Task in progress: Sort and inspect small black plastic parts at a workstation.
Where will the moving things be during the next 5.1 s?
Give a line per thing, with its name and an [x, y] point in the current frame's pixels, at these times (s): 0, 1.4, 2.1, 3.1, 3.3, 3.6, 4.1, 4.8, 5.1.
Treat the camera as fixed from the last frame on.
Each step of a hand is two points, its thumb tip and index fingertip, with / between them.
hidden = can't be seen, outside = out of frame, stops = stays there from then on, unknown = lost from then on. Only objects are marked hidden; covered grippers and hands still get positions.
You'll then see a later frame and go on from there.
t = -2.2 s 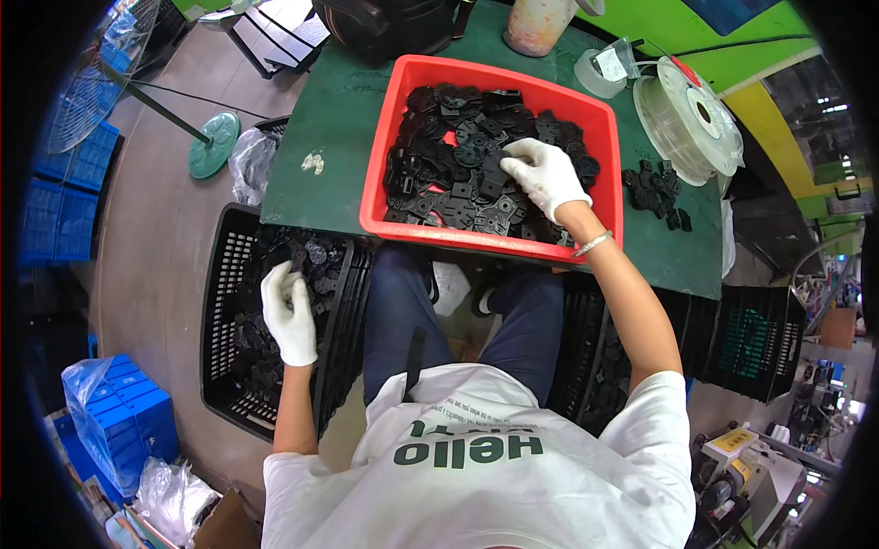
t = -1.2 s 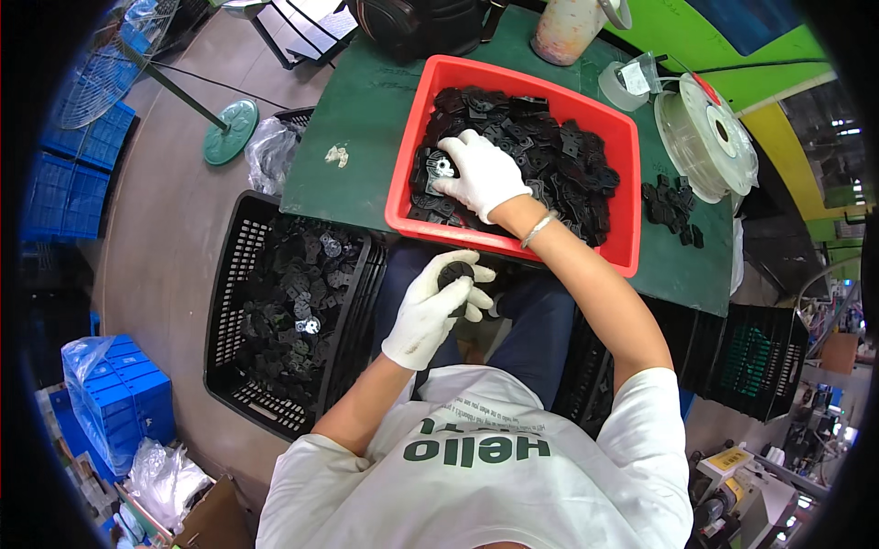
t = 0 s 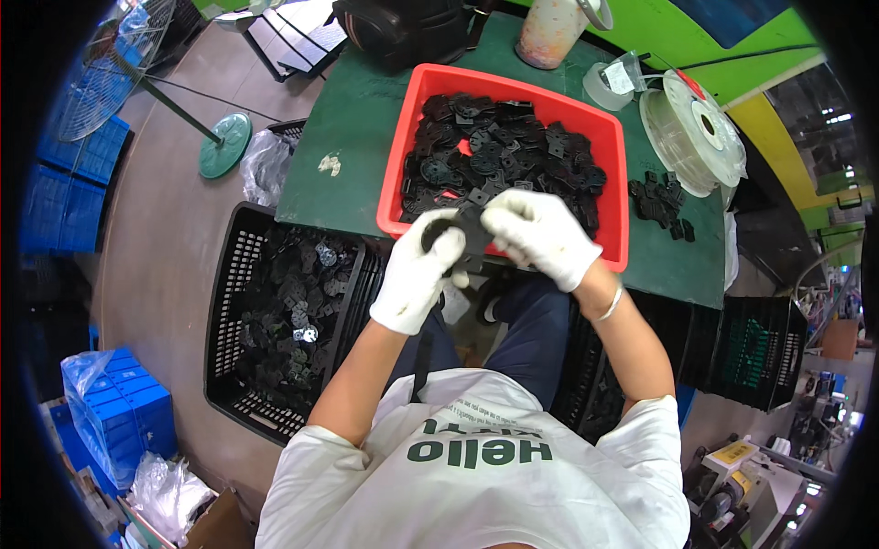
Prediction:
small stack of black plastic parts: hidden hidden hidden [489, 187] [459, 185] stops
left hand: [460, 233]/[463, 219] [315, 314]/[309, 307] [291, 316]/[283, 305] [495, 177]/[494, 159] [452, 162]/[469, 153] [440, 158]/[464, 153] [431, 152]/[468, 152] [460, 165]/[461, 151] [452, 164]/[458, 152]
right hand: [484, 217]/[482, 229] [625, 368]/[636, 362] [558, 210]/[564, 165] [523, 201]/[505, 208] [537, 187]/[535, 165] [543, 177]/[541, 159] [557, 175]/[542, 165] [540, 161]/[548, 152] [508, 156]/[532, 140]

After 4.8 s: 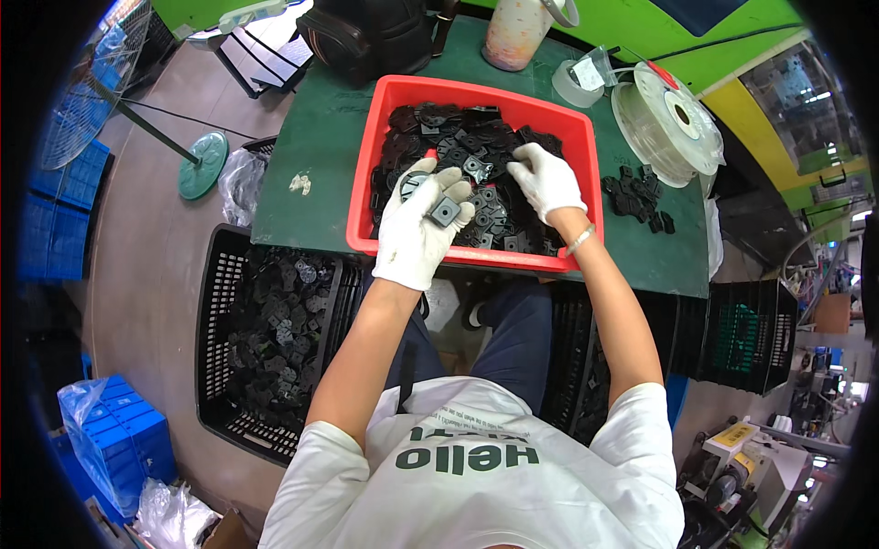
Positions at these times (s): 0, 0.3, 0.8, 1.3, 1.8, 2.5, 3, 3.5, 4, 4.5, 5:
black plastic part: hidden hidden hidden hidden hidden hidden hidden [527, 182] [473, 202] [641, 297] hidden
left hand: [429, 177]/[430, 162] [421, 176]/[428, 163] [411, 178]/[419, 165] [414, 177]/[423, 166] [405, 169]/[432, 165] [435, 188]/[431, 163] [437, 184]/[432, 163] [439, 185]/[437, 164] [441, 182]/[464, 170] [434, 180]/[437, 166] [417, 197]/[427, 177]
right hand: [512, 166]/[520, 156] [480, 163]/[503, 145] [516, 145]/[524, 134] [636, 187]/[647, 182] [531, 166]/[523, 153] [504, 180]/[506, 165] [504, 179]/[510, 161] [517, 191]/[522, 175] [492, 224]/[488, 206] [638, 307]/[646, 301] [610, 248]/[615, 236]

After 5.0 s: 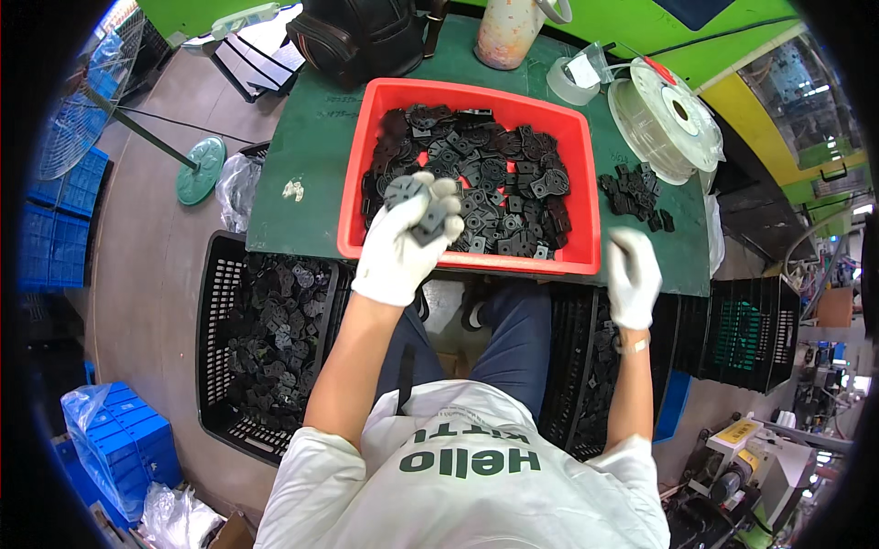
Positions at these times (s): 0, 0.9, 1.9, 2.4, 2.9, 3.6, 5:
black plastic part: [551, 183] [539, 172] [502, 248] [599, 311] [581, 321] hidden hidden
black plastic part: hidden hidden hidden hidden [474, 196] [491, 173] hidden
left hand: [412, 200]/[424, 179] [279, 296]/[264, 288] [490, 269]/[491, 237] [479, 224]/[487, 186] [462, 200]/[462, 193] [489, 194]/[492, 177] [347, 293]/[358, 284]
right hand: [612, 249]/[616, 237] [543, 183]/[528, 163] [515, 256]/[504, 250] [590, 317]/[590, 305] [575, 332]/[571, 320] [610, 344]/[603, 336] [508, 236]/[508, 222]

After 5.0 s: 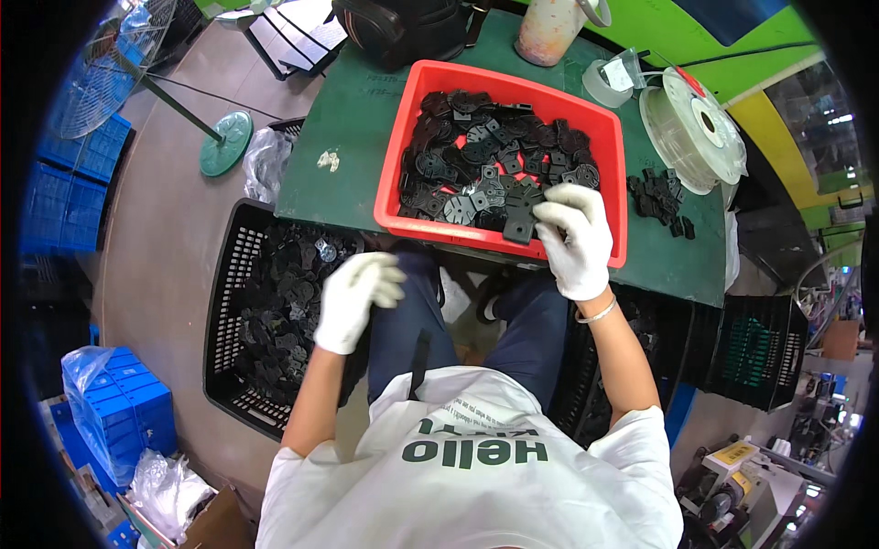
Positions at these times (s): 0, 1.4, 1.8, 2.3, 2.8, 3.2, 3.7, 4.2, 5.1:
black plastic part: hidden hidden [528, 187] [546, 232] [501, 254] [424, 262] [455, 255] [453, 271] hidden
small stack of black plastic parts: hidden hidden hidden hidden hidden [499, 213] [495, 227] [473, 257] [455, 279]
left hand: [373, 266]/[383, 260] [477, 180]/[488, 165] [503, 198]/[507, 184] [524, 276]/[534, 263] [515, 248]/[522, 244] [422, 244]/[432, 227] [468, 248]/[474, 220] [471, 266]/[475, 226] [432, 253]/[458, 241]
right hand: [539, 221]/[542, 206] [639, 333]/[638, 329] [567, 272]/[555, 248] [540, 248]/[525, 231] [516, 260]/[499, 255] [513, 217]/[510, 194] [516, 242]/[517, 221] [498, 293]/[493, 269] [510, 218]/[510, 195]

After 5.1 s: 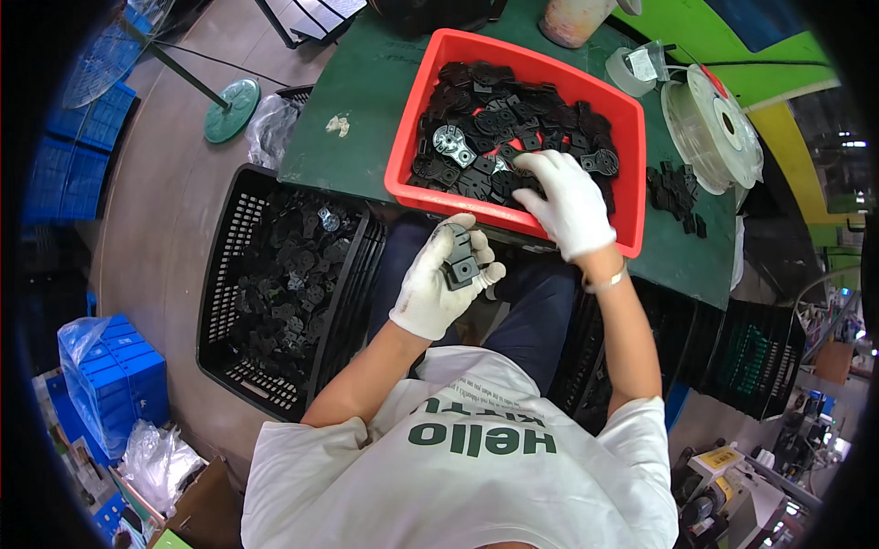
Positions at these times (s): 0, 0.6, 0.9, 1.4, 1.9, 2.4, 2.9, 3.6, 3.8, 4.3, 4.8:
small stack of black plastic parts: [460, 258] [457, 254] [446, 258] [433, 266] [442, 274] [448, 263] [451, 280] [454, 274] [454, 270] [437, 274] [439, 275]
black plastic part: hidden [546, 175] [633, 237] hidden hidden hidden hidden hidden hidden hidden hidden
black plastic part: hidden hidden hidden hidden hidden hidden hidden [523, 175] [486, 233] hidden hidden
left hand: [437, 230]/[465, 219] [423, 224]/[463, 214] [427, 235]/[452, 218] [430, 252]/[439, 234] [440, 260]/[453, 240] [423, 255]/[453, 222] [455, 269]/[454, 244] [438, 250]/[459, 236] [417, 247]/[458, 231] [428, 257]/[431, 235] [433, 263]/[438, 237]
right hand: [521, 198]/[522, 174] [533, 185]/[540, 154] [610, 245]/[634, 215] [657, 324]/[673, 319] [495, 176]/[476, 164] [519, 219]/[532, 192] [473, 167]/[470, 139] [530, 198]/[521, 162] [496, 250]/[492, 213] [468, 180]/[472, 163] [498, 158]/[495, 147]

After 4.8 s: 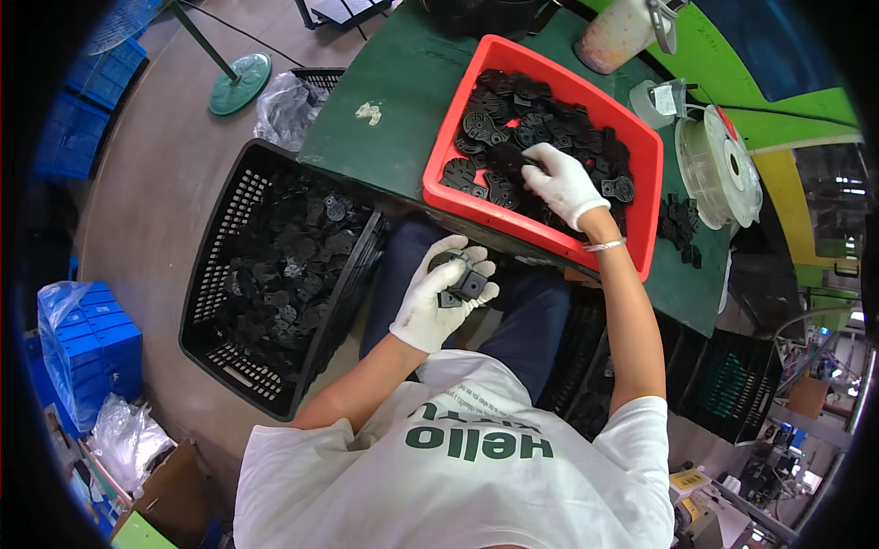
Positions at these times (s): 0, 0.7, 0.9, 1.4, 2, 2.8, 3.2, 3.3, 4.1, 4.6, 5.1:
small stack of black plastic parts: [459, 279] [467, 280] [464, 282] [313, 274] hidden hidden hidden hidden hidden hidden hidden
black plastic part: [507, 159] [488, 252] hidden hidden hidden hidden hidden hidden hidden hidden hidden
black plastic part: [482, 128] [482, 128] [482, 128] [482, 128] [539, 137] [434, 273] [438, 272] [421, 267] [421, 263] [430, 278] [442, 257]
black plastic part: hidden hidden hidden hidden hidden hidden [496, 117] [516, 117] hidden hidden hidden
black plastic part: hidden hidden hidden hidden hidden hidden hidden hidden hidden [559, 141] [553, 186]
left hand: [455, 265]/[461, 240] [463, 269]/[470, 239] [463, 272]/[468, 246] [321, 262]/[314, 246] [352, 224]/[344, 201] [428, 240]/[438, 223] [431, 235]/[447, 222] [413, 231]/[429, 220] [413, 229]/[423, 221] [427, 245]/[441, 238] [389, 221]/[459, 220]
right hand: [526, 170]/[523, 158] [506, 271]/[509, 252] [488, 286]/[491, 266] [503, 152]/[510, 126] [556, 156]/[542, 157] [488, 108]/[507, 101] [489, 109]/[500, 114] [541, 118]/[540, 118] [645, 268]/[642, 268] [558, 153]/[554, 146] [560, 215]/[546, 202]

